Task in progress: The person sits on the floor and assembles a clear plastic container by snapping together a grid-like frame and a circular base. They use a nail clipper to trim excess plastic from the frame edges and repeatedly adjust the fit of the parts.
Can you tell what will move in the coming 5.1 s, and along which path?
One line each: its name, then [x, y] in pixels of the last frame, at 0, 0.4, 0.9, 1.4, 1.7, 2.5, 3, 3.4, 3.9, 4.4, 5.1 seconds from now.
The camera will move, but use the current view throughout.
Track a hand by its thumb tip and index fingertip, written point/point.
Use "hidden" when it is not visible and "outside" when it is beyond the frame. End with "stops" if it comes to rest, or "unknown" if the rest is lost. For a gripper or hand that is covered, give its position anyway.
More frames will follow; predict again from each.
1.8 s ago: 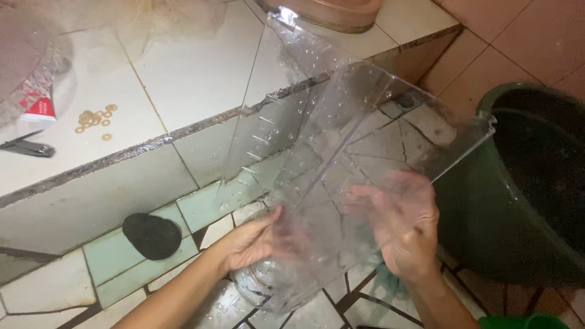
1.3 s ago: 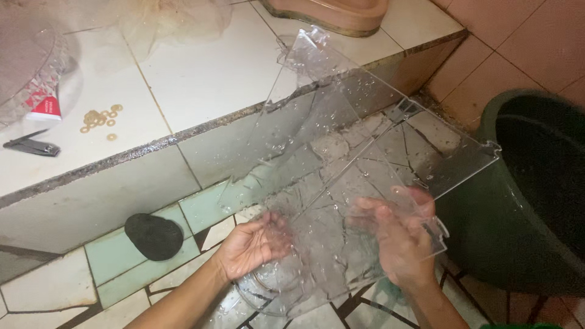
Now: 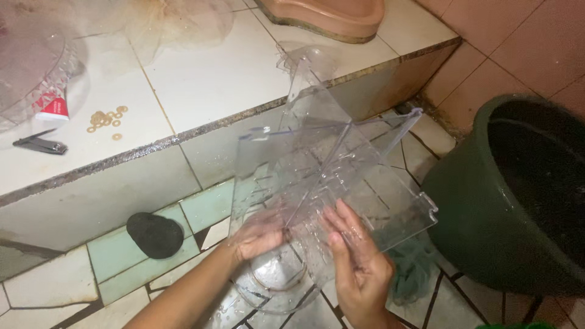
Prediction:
clear plastic organizer frame with round base: [315, 192] [308, 215] [297, 239] [302, 242] [314, 240] [332, 223] [342, 213] [345, 195] [355, 184] [352, 181] [344, 181]
left hand: [278, 223]/[293, 200] [237, 218]/[251, 215] [227, 270]/[230, 258] [252, 291]/[238, 285] [250, 290]/[240, 300] [245, 235]/[240, 229] [258, 236]/[261, 220] [239, 252]/[238, 209] [249, 274]/[234, 215] [243, 267]/[230, 212] [230, 258]/[231, 211]
right hand: [337, 236]/[344, 203] [332, 257]/[338, 229] [323, 272]/[327, 250] [322, 272]/[325, 254] [337, 268]/[339, 246] [357, 263]/[357, 243] [397, 255]/[400, 231] [416, 225]/[420, 196] [418, 216]/[425, 187] [418, 228]/[426, 200] [392, 224]/[395, 195]

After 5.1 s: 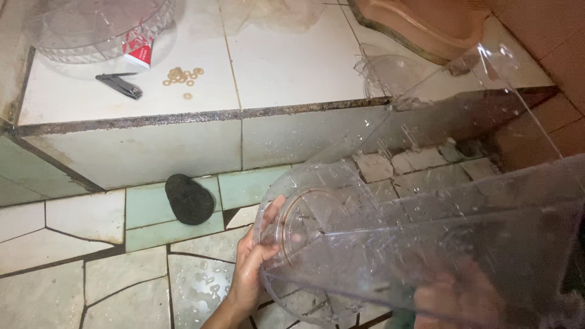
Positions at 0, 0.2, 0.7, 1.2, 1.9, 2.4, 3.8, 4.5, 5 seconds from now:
clear plastic organizer frame with round base: [411, 210] [401, 200] [390, 179] [385, 180] [384, 162] [379, 142] [259, 206] [286, 232] [296, 247]
left hand: [270, 251]/[279, 203] [270, 242]/[282, 200] [262, 227]/[282, 187] [259, 217]/[281, 184] [264, 229]/[271, 182] [269, 238]/[253, 186] [226, 216]/[238, 215] [253, 209]/[270, 211] [262, 210]/[272, 216]
right hand: [450, 273]/[462, 242] [444, 270]/[457, 239] [433, 252]/[445, 220] [414, 246]/[431, 210] [295, 302]/[330, 267] [319, 255]/[328, 261] [368, 232]/[358, 225] [350, 240]/[348, 240] [346, 249]/[343, 254]

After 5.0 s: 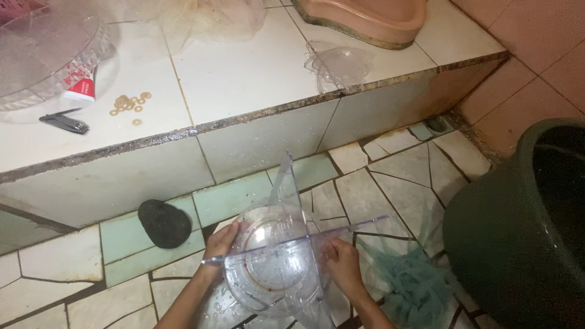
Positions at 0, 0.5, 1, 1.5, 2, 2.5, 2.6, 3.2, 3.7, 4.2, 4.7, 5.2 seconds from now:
clear plastic organizer frame with round base: [283, 251] [285, 254] [284, 255] [290, 253] [286, 229] stops
metal nail clipper: [65, 122] [65, 122] [65, 122] [65, 122] [65, 122] [65, 122] [65, 122] [65, 122] [65, 122] [68, 120] [83, 117] [156, 166]
left hand: [234, 224]/[248, 227] [235, 227]/[244, 223] [210, 230]/[242, 225] [215, 230]/[246, 223] [210, 239]/[215, 229] [178, 181]/[184, 186] [157, 173]/[163, 174] [85, 130]/[84, 126] [67, 122]/[79, 126] outside/[16, 136] outside/[15, 137] [80, 135]/[94, 139]
right hand: [326, 245]/[324, 250] [327, 250]/[323, 250] [326, 253]/[328, 256] [330, 249]/[332, 251] [373, 218]/[375, 214] [164, 180]/[160, 179] [143, 157]/[135, 158] [126, 119]/[129, 119] [84, 121]/[83, 125] [46, 124]/[45, 111] [48, 123]/[57, 119] [83, 127]/[79, 144]

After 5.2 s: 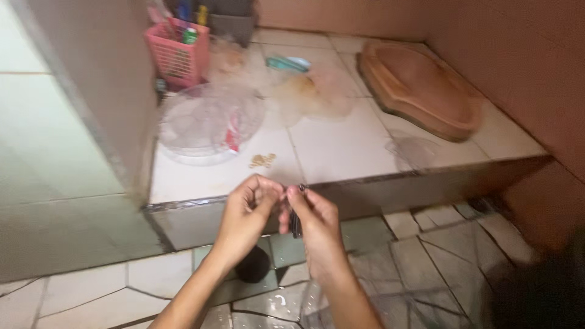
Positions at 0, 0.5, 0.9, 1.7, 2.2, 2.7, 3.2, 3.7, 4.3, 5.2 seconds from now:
clear plastic organizer frame with round base: [375, 297] [375, 297] [375, 297] outside outside [354, 319] [358, 302] [363, 308] [330, 314] [326, 316]
metal nail clipper: [296, 218] [462, 311] outside hidden hidden hidden hidden hidden hidden outside
left hand: [277, 191]/[280, 194] [412, 263]/[415, 265] outside/[476, 323] [429, 306]/[421, 286] [424, 309]/[410, 304] [407, 296]/[406, 291] [367, 266]/[365, 265] [321, 274]/[327, 273] [271, 306]/[272, 304] [286, 306]/[263, 276]
right hand: [290, 189]/[279, 198] [467, 276]/[451, 243] [477, 328]/[468, 325] outside outside outside [420, 320]/[422, 323] [443, 315]/[451, 324] [415, 321]/[429, 318] [405, 326]/[421, 323]

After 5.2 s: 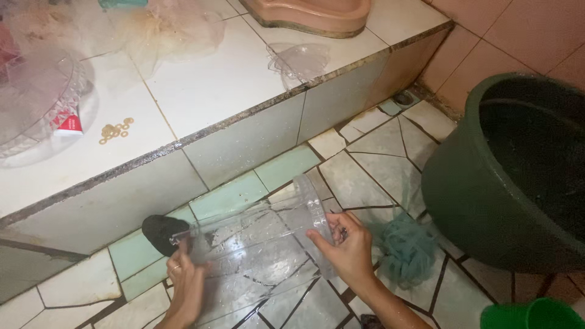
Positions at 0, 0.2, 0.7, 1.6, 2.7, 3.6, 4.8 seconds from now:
clear plastic organizer frame with round base: [258, 251] [259, 250] [272, 251] [276, 250] [276, 245] [266, 241] [265, 243]
metal nail clipper: [340, 233] [342, 237] [344, 243] [351, 232] [350, 224] [350, 240] [349, 246]
left hand: [210, 260]/[182, 242] [212, 257]/[181, 244] [267, 232]/[256, 212] [314, 212]/[309, 214] [321, 233]/[315, 207] [310, 234]/[316, 225] [313, 233]/[325, 233]
right hand: [310, 234]/[325, 224] [312, 237]/[326, 225] [313, 243]/[327, 229] [316, 233]/[338, 235] [325, 217]/[342, 234] [317, 252]/[336, 234] [314, 256]/[334, 241]

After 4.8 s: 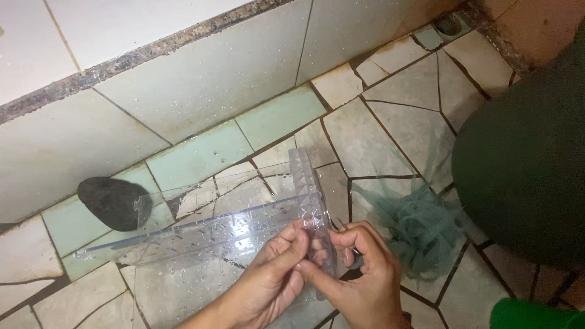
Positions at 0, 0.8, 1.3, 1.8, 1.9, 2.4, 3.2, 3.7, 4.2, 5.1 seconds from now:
clear plastic organizer frame with round base: [229, 242] [223, 253] [225, 253] [219, 253] [223, 253] [222, 258] [235, 261] [302, 221] [265, 202] [246, 233]
metal nail clipper: [354, 253] [350, 260] [349, 265] [348, 266] [349, 266] [339, 271] [365, 255] [422, 237] [414, 241] [366, 255]
left hand: [302, 232]/[319, 231] [301, 242]/[314, 232] [301, 245]/[309, 232] [295, 247]/[303, 241] [286, 251]/[297, 244] [295, 221]/[239, 213] [298, 205]/[265, 221] [264, 178]/[246, 213] [135, 195]/[178, 201] [128, 251]/[162, 248]
right hand: [301, 262]/[333, 244] [305, 266]/[332, 248] [303, 264]/[329, 251] [299, 263]/[331, 253] [298, 264]/[329, 254] [293, 270]/[319, 259] [340, 243]/[338, 227] [395, 219]/[392, 205] [407, 204]/[396, 189] [356, 211]/[342, 200]

